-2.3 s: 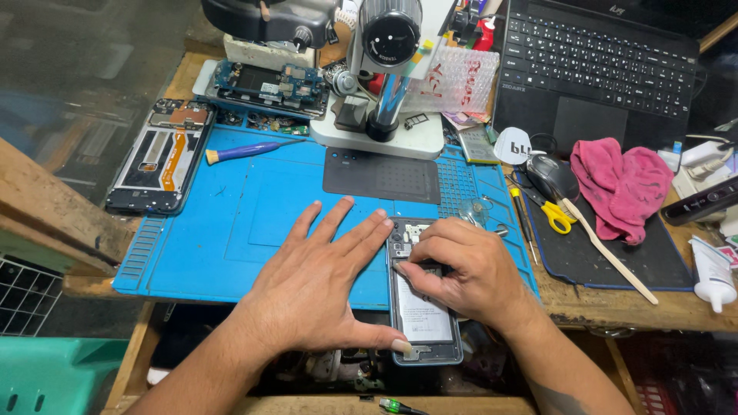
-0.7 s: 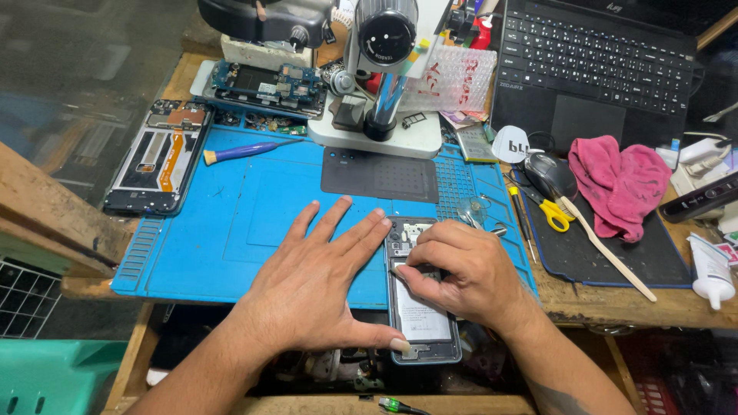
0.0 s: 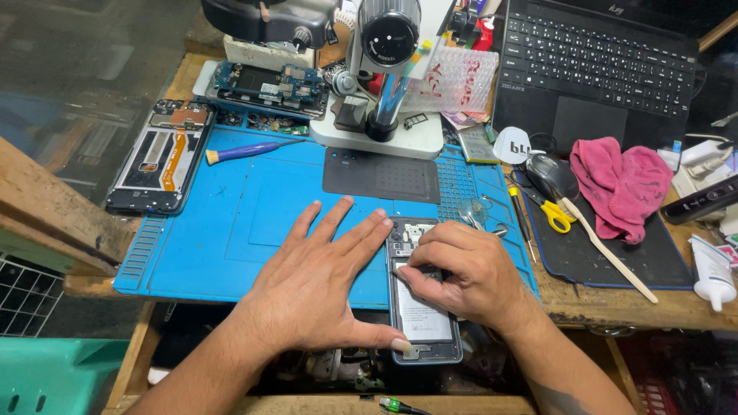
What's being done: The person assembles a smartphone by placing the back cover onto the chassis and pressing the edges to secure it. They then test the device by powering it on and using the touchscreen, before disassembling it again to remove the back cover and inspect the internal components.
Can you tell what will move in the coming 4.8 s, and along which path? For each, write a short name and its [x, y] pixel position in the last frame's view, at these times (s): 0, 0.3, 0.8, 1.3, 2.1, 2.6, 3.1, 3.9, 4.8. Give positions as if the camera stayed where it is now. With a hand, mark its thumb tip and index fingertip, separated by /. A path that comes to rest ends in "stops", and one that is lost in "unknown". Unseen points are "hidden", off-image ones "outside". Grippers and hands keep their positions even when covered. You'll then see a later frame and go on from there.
small metal blade: [399, 273] [399, 274] [398, 278] [399, 275] [400, 277] [404, 243] [394, 253] [396, 221] [393, 224]
left hand: [400, 348]/[382, 220] [401, 348]/[381, 220] [400, 350]/[378, 219] [400, 347]/[381, 218] [400, 348]/[380, 218] [400, 270]/[393, 237] [384, 261]/[378, 260] [406, 381]/[379, 249] [407, 377]/[379, 249]
right hand: [404, 274]/[416, 263] [404, 274]/[415, 262] [403, 277]/[415, 266] [406, 276]/[416, 266] [405, 279]/[417, 268] [417, 252]/[418, 236] [412, 257]/[411, 240] [398, 221]/[405, 216] [398, 231]/[406, 225]

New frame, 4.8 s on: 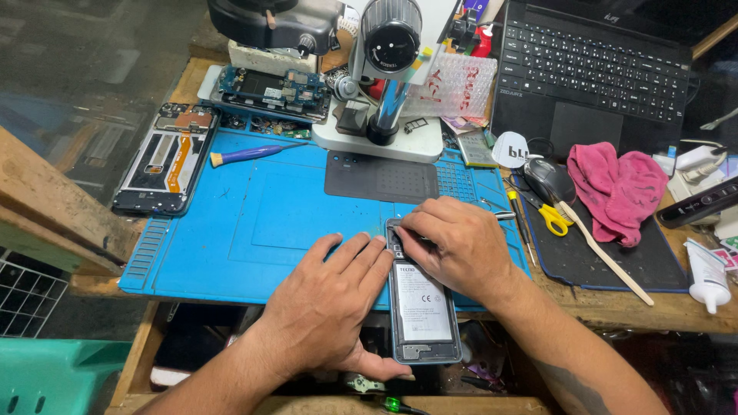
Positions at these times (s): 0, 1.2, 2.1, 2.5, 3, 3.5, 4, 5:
small metal blade: [395, 227] [398, 220] [397, 234] [398, 263] [403, 263] [416, 248] [404, 267] [399, 266]
left hand: [409, 378]/[381, 251] [408, 380]/[376, 258] [407, 381]/[375, 257] [407, 383]/[374, 255] [402, 304]/[388, 257] [376, 279]/[363, 290] [408, 385]/[380, 230] [408, 381]/[388, 232]
right hand: [400, 234]/[408, 228] [402, 225]/[410, 219] [403, 239]/[408, 232] [408, 274]/[410, 262] [414, 274]/[417, 260] [427, 258]/[431, 243] [410, 271]/[416, 263] [405, 274]/[411, 266]

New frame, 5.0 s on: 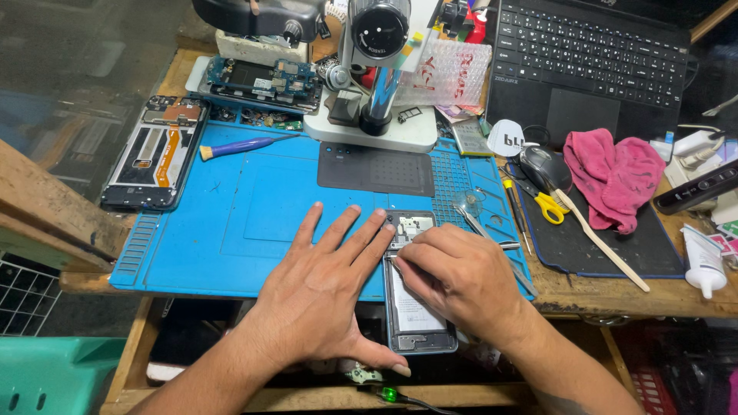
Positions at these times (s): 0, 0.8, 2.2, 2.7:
small metal blade: [392, 257] [403, 271] [393, 276] [391, 279]
left hand: [403, 372]/[381, 223] [404, 362]/[388, 233] [399, 367]/[385, 239] [400, 365]/[386, 239]
right hand: [399, 265]/[405, 257] [412, 277]/[415, 263] [400, 281]/[406, 268] [397, 286]/[406, 274]

